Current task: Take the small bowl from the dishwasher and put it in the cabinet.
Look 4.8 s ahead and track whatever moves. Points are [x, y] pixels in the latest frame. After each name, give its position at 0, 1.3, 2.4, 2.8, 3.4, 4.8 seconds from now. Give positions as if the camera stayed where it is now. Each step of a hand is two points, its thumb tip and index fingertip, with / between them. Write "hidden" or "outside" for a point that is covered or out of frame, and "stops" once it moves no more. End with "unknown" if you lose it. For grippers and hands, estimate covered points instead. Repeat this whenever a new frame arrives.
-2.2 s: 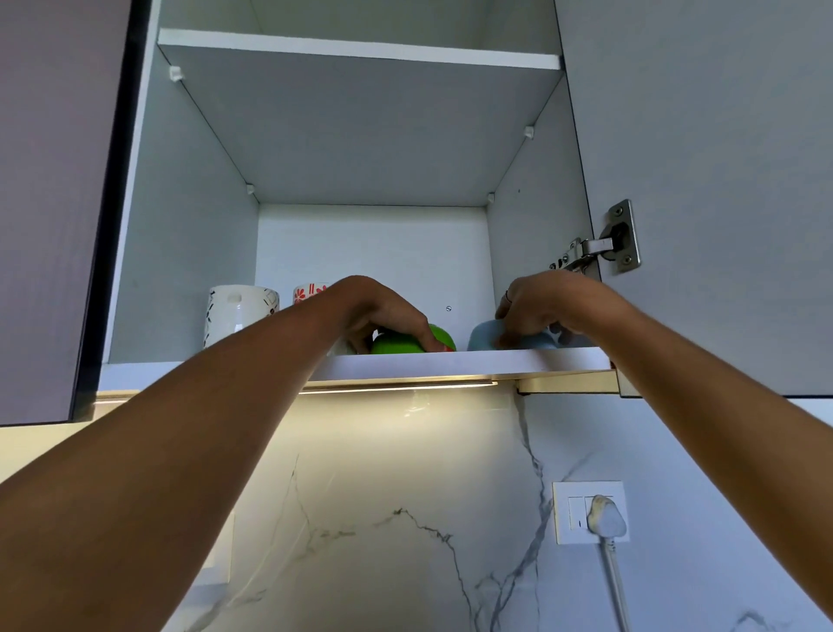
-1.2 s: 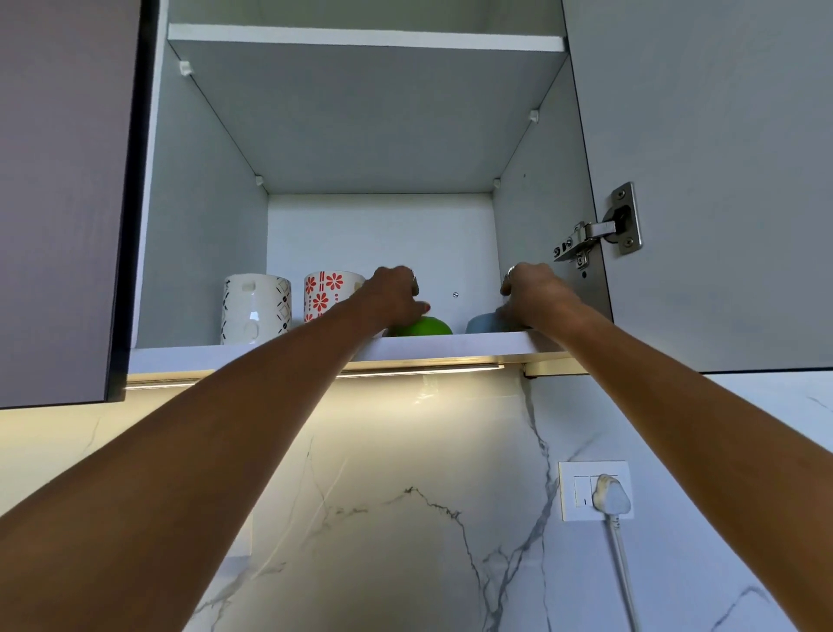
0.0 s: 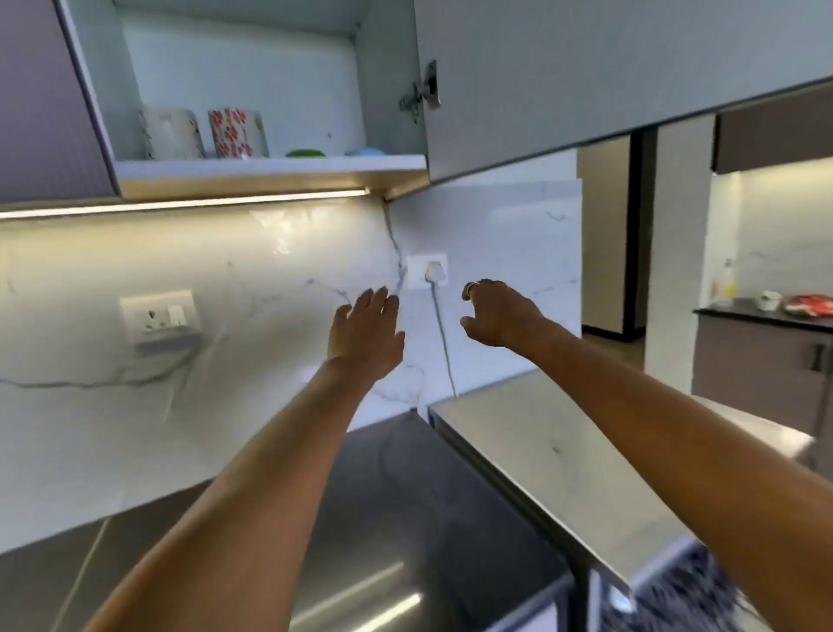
white floral bowl: hidden [717, 535] [717, 535] [705, 528] [700, 525] [745, 551]
left hand: [401, 326]/[390, 289] outside [695, 568]/[666, 544] [670, 533]/[651, 518] [673, 537]/[658, 526] [650, 518]/[620, 498]
right hand: [469, 315]/[470, 296] outside [744, 603]/[733, 571] [701, 542]/[714, 523] [679, 530]/[706, 518] [725, 564]/[749, 543]

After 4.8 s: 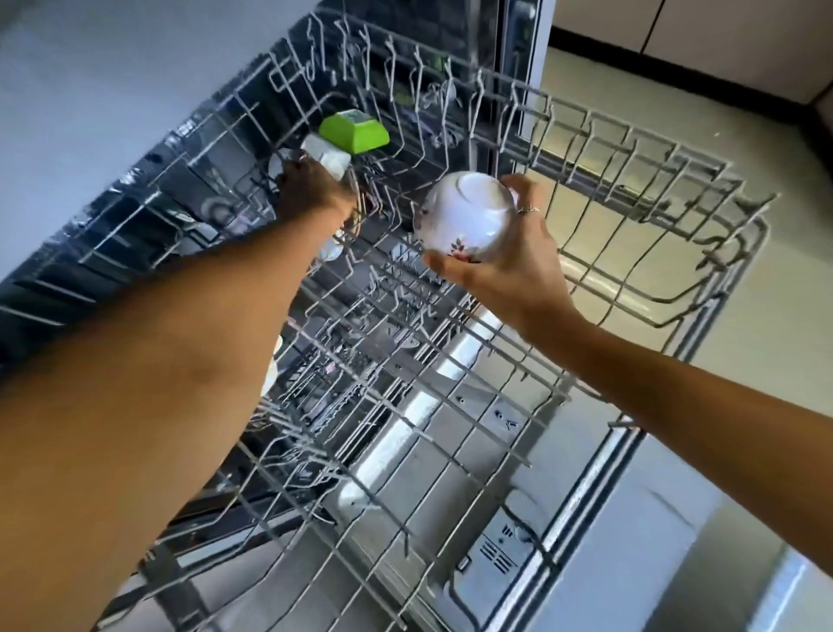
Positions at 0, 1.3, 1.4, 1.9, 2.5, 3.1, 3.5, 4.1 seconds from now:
white floral bowl: [463, 216] [475, 254] [525, 270] hidden hidden hidden hidden hidden
small white square bowl: [327, 156] [320, 190] [334, 228] hidden hidden hidden hidden hidden
left hand: [347, 179]/[293, 155] [342, 217]/[254, 170] [359, 260]/[266, 209] unknown
right hand: [422, 260]/[492, 183] [407, 325]/[499, 197] [429, 364]/[548, 203] unknown

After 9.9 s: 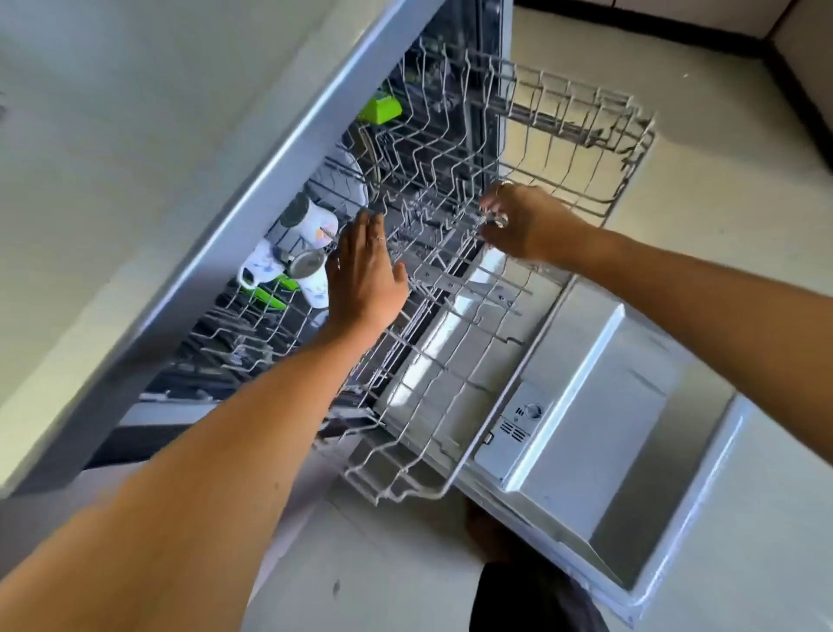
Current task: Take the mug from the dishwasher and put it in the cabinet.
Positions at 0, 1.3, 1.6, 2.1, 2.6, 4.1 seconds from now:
small green square bowl: [380, 109] [353, 108] [351, 109] [361, 120] [373, 134] [438, 266]
white mug with blue flowers: [312, 276] [312, 276] [312, 276] [312, 276] [312, 276] [340, 318]
left hand: [396, 256]/[369, 204] [414, 227]/[396, 182] [414, 229]/[394, 183] [417, 218]/[396, 183] [421, 212]/[392, 185] [366, 334]/[326, 295]
right hand: [480, 227]/[478, 201] [346, 126]/[357, 98] [354, 117]/[346, 84] [350, 125]/[358, 99] [365, 155]/[370, 138] [416, 288]/[431, 251]

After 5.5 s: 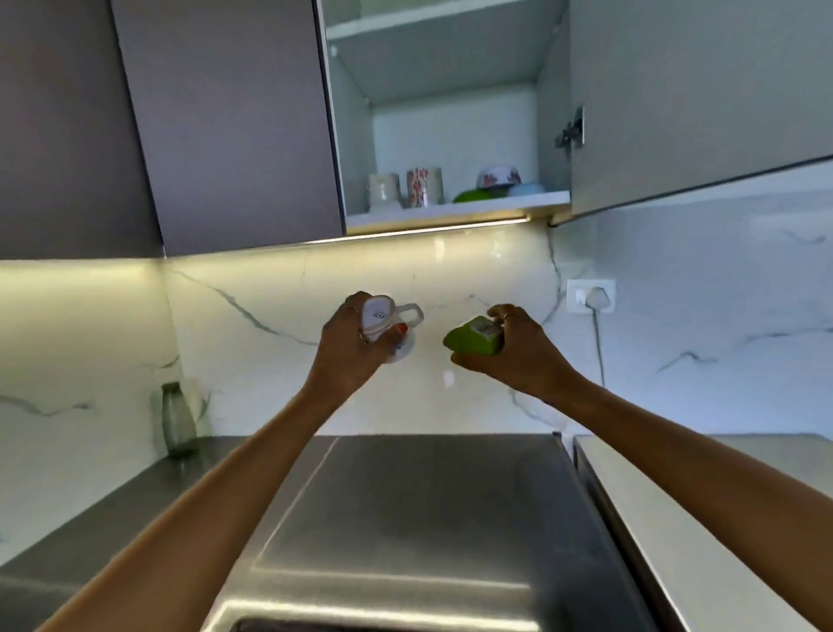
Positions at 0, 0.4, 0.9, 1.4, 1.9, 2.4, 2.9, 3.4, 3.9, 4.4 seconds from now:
small green square bowl: [472, 337] [443, 250] [429, 184] [429, 201] stops
white mug with blue flowers: [388, 327] [362, 280] [368, 245] [368, 240] [367, 228] [449, 160] [475, 184] [473, 189] stops
left hand: [399, 333]/[386, 312] [364, 273]/[361, 258] [366, 235]/[372, 221] [371, 229]/[375, 217] [366, 220]/[378, 210] [452, 153]/[441, 139] [479, 176]/[474, 173] [479, 181]/[468, 188] [459, 192]/[449, 165] [491, 376]/[486, 340]
right hand: [452, 362]/[485, 315] [418, 265]/[437, 244] [414, 197]/[419, 181] [420, 207]/[421, 202] [418, 197]/[419, 191] [461, 154]/[453, 141] [490, 188]/[488, 182] [491, 194]/[485, 187] [521, 202]/[518, 187] [667, 406]/[681, 394]

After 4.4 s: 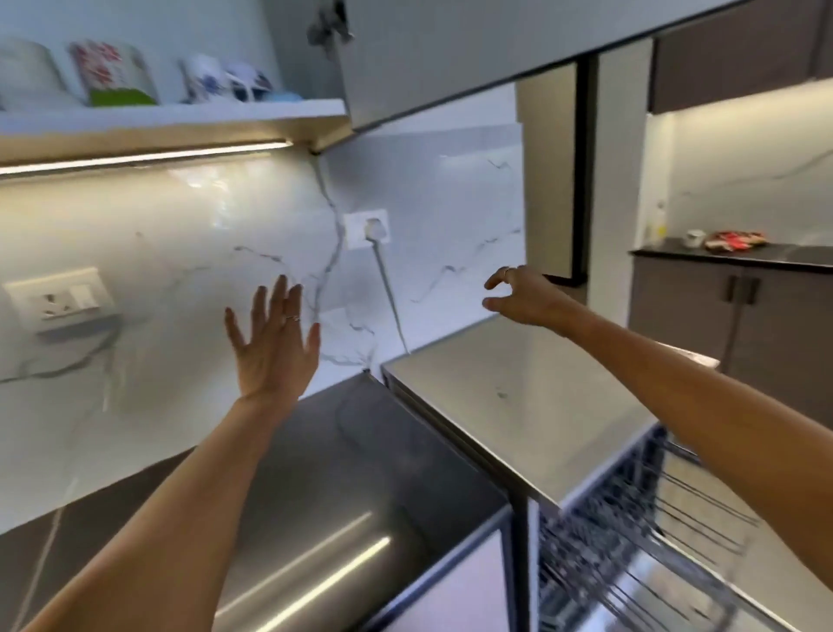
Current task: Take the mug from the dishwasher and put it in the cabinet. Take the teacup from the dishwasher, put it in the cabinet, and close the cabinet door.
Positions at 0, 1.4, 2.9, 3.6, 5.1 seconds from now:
white teacup with blue flowers: hidden [565, 480] [566, 474] [718, 493] [220, 28]
white teacup with orange flowers: hidden [591, 469] [599, 463] [790, 493] [326, 75]
left hand: [313, 328]/[293, 286] [620, 548]/[603, 513] [564, 474]/[546, 470] [710, 512]/[664, 468] [245, 11]/[216, 22]
right hand: [487, 301]/[490, 289] [706, 547]/[699, 524] [577, 469]/[582, 458] [744, 507]/[731, 474] [300, 77]/[315, 64]

